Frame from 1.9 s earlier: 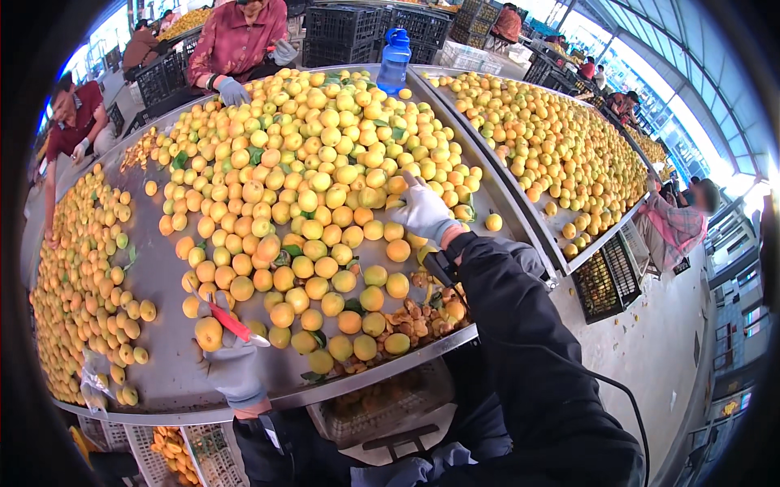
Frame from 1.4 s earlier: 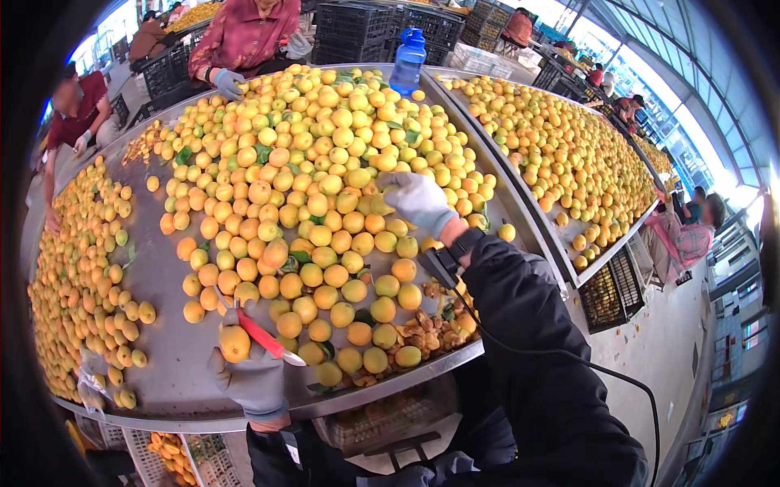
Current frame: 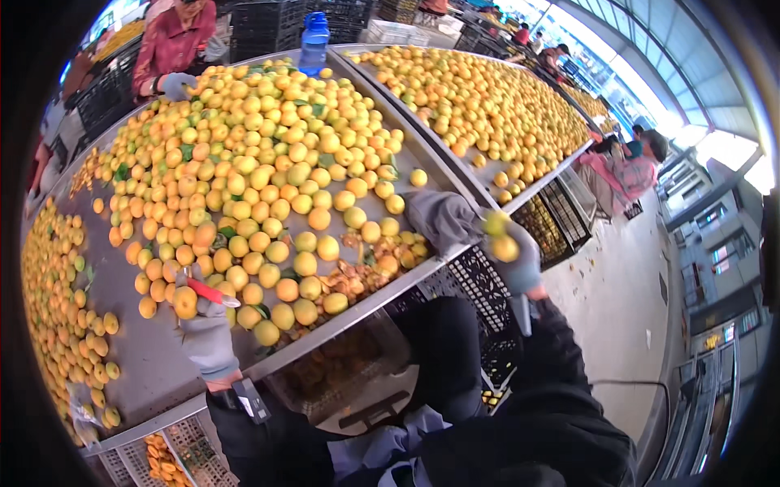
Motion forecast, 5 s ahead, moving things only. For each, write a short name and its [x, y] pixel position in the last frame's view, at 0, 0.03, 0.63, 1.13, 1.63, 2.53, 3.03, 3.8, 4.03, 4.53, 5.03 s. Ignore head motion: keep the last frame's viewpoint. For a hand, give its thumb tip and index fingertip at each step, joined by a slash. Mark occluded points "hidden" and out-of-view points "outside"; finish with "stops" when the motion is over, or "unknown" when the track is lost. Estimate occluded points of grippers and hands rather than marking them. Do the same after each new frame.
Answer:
red-handled knife: [206, 291] [213, 287] [219, 297] [224, 292] [228, 294] [230, 292] [235, 292] [232, 287] [228, 291] [227, 293] [223, 297]
orange apricot: [185, 302] [191, 297] [197, 304] [202, 299] [206, 302] [208, 299] [213, 298] [210, 294] [205, 297] [205, 299] [202, 305]
pair of yellow-green apricots: [500, 236] [526, 258] hidden hidden hidden hidden hidden hidden hidden hidden hidden
bunch of green leaves: hidden hidden hidden hidden [389, 186] [383, 174] [386, 176] [486, 254] [493, 284] [489, 292] [443, 286]
left hand: [169, 308]/[181, 270] [171, 309]/[182, 271] [187, 300]/[200, 269] [184, 305]/[199, 269] [184, 311]/[200, 274] [187, 310]/[204, 270] [190, 307]/[208, 271] [188, 302]/[204, 266] [188, 298]/[204, 264] [187, 305]/[205, 270] [193, 300]/[211, 265]
right hand: [488, 241]/[485, 220] [523, 256]/[515, 241] [542, 363]/[542, 359] [416, 185]/[418, 173] [398, 182]/[397, 172] [398, 176]/[402, 173] [395, 184]/[403, 184] [500, 254]/[500, 266] [497, 288]/[499, 292] stops

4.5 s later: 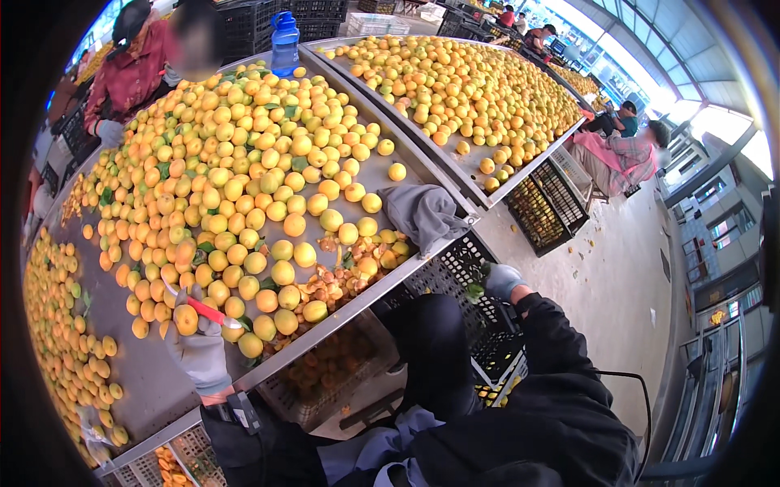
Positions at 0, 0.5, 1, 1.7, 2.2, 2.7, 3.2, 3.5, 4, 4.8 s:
bunch of green leaves: [477, 284] [432, 281] stops
yellow-green apricot: hidden hidden hidden hidden hidden [314, 155] [314, 150] [284, 213] [313, 195] hidden
right hand: [486, 280]/[492, 280] [488, 283]/[490, 280] [416, 179]/[414, 166] [317, 215]/[330, 202] [333, 174]/[336, 168] [309, 167]/[314, 156] [321, 139]/[304, 142] [289, 207]/[291, 204] [322, 209]/[321, 192] [542, 376]/[543, 376]

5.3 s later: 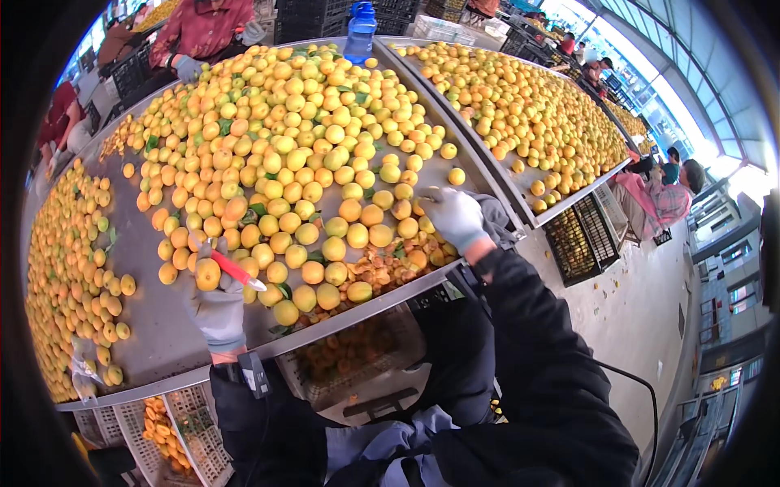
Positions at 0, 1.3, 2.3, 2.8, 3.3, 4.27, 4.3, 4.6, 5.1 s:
red-handled knife: [229, 267] [200, 269] [185, 275] [189, 273] [199, 272] [202, 261] [199, 262] [197, 262] [209, 270]
orange apricot: [207, 274] [179, 281] [168, 290] [171, 286] [179, 285] [181, 273] [179, 274] [178, 273] [189, 279]
yellow-orange apricot: hidden hidden hidden hidden [245, 219] [533, 284] [544, 299] [547, 395] hidden
left hand: [185, 278]/[203, 244] [161, 289]/[173, 248] [153, 303]/[160, 261] [156, 297]/[165, 257] [165, 294]/[174, 256] [169, 280]/[182, 246] [169, 279]/[182, 245] [170, 281]/[188, 242] [172, 290]/[183, 255]
right hand: [423, 205]/[427, 198] [274, 273]/[265, 259] [313, 260]/[314, 251] [303, 231]/[287, 206] [256, 227]/[255, 212] [539, 273]/[519, 264] [551, 289]/[535, 279] [547, 391]/[549, 389] [543, 319]/[539, 313]

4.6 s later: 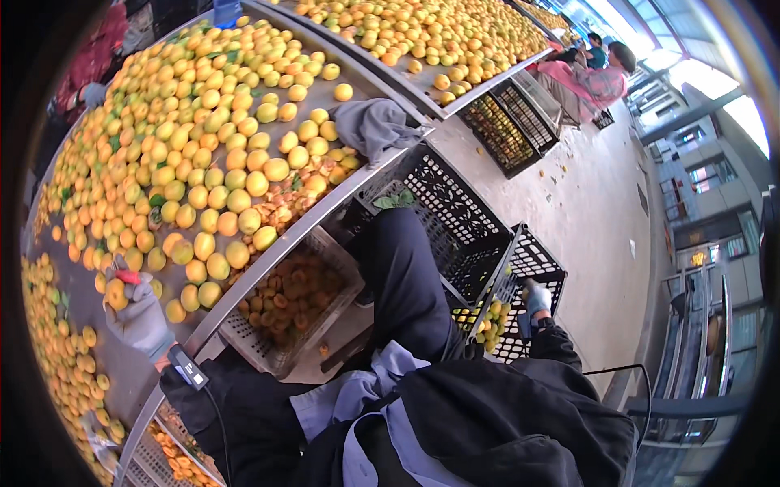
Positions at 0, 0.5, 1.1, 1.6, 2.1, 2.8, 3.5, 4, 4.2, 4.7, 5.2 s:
red-handled knife: [127, 275] [138, 277] [123, 284] [130, 278] [127, 280] [145, 291] [152, 296] [143, 283] [131, 274] [110, 288] [105, 296]
orange apricot: [116, 293] [126, 294] [115, 304] [120, 298] [116, 300] [133, 303] [138, 305] [130, 297] [117, 292] [103, 309] [100, 317]
small blemished orange apricot: hidden hidden hidden [138, 230] [160, 183] [474, 231] [445, 222] [445, 222] hidden hidden hidden
left hand: [112, 304]/[114, 262] [117, 312]/[114, 276] [107, 320]/[103, 284] [110, 315]/[108, 277] [109, 316]/[107, 279] [123, 312]/[130, 277] [129, 311]/[135, 284] [116, 324]/[119, 280] [108, 309]/[106, 271] [98, 326]/[91, 289] [97, 336]/[88, 303]
right hand: [524, 288]/[526, 286] [487, 211]/[481, 206] [180, 216]/[159, 195] [170, 213]/[171, 207] [198, 174]/[201, 158] [466, 236]/[468, 238] [441, 233]/[439, 231] [446, 192]/[439, 188] [377, 161]/[369, 154] [196, 216]/[179, 204] [176, 260]/[177, 252]

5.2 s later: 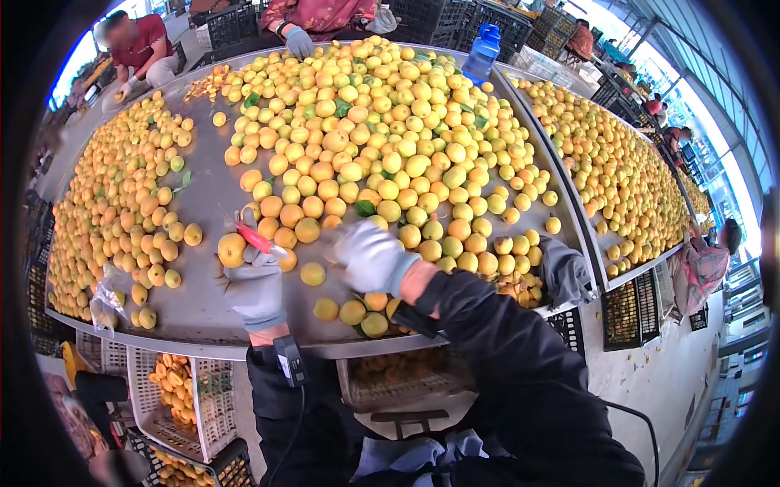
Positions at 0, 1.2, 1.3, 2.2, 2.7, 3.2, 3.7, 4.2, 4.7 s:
red-handled knife: [253, 237] [247, 238] [253, 234] [278, 235] [282, 235] [287, 234] [281, 237] [283, 235] [288, 232]
orange apricot: [232, 250] [230, 248] [236, 244] [255, 242] [257, 242] [263, 241] [256, 245] [258, 244] [262, 239]
greenish apricot: hidden hidden hidden hidden hidden [370, 191] [350, 190] [356, 187] [376, 180]
left hand: [214, 261]/[226, 224] [221, 254]/[234, 219] [224, 252]/[239, 218] [240, 249]/[255, 213] [238, 245]/[257, 214] [241, 246]/[262, 212] [236, 250]/[255, 217] [239, 247]/[256, 216] [242, 246]/[259, 211]
right hand: [346, 265]/[350, 258] [399, 218]/[411, 200] [414, 232]/[424, 228] [442, 200]/[445, 186] [438, 205]/[439, 200] [372, 196]/[379, 195] [350, 201]/[353, 184] [360, 194]/[363, 190] [380, 193]/[382, 185]

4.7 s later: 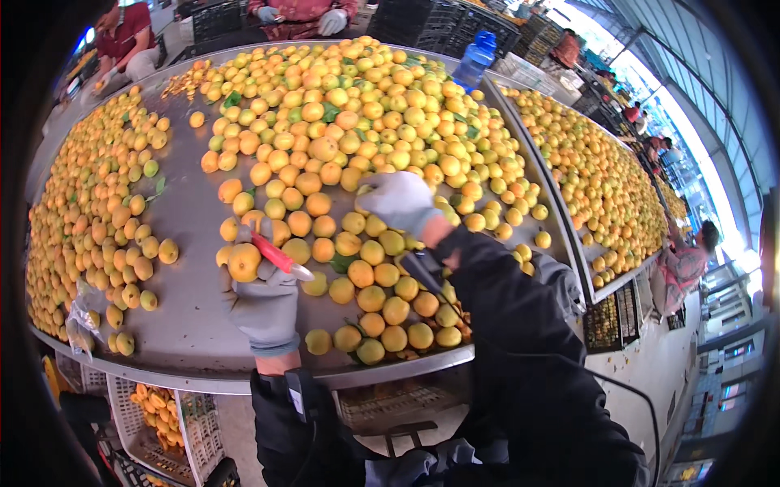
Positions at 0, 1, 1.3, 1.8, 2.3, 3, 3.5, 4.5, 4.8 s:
red-handled knife: [273, 253] [298, 258] [294, 257] [282, 259] [300, 260] [300, 261] [305, 258] [310, 251] [298, 265]
orange apricot: [244, 262] [271, 263] [266, 262] [255, 265] [272, 264] [273, 263] [277, 261] [283, 254] [273, 268]
left hand: [223, 271]/[239, 229] [254, 268]/[279, 227] [244, 266]/[268, 224] [238, 269]/[257, 229] [249, 270]/[272, 227] [251, 263]/[274, 228] [252, 266]/[273, 226] [269, 260]/[293, 222] [264, 264]/[289, 229]
right hand: [371, 206]/[372, 198] [575, 396]/[576, 388] [534, 271]/[532, 257] [501, 215]/[505, 212] [492, 211]/[486, 206] [465, 178]/[471, 176] [468, 198]/[475, 198] [538, 461]/[542, 459] [571, 413]/[572, 407]

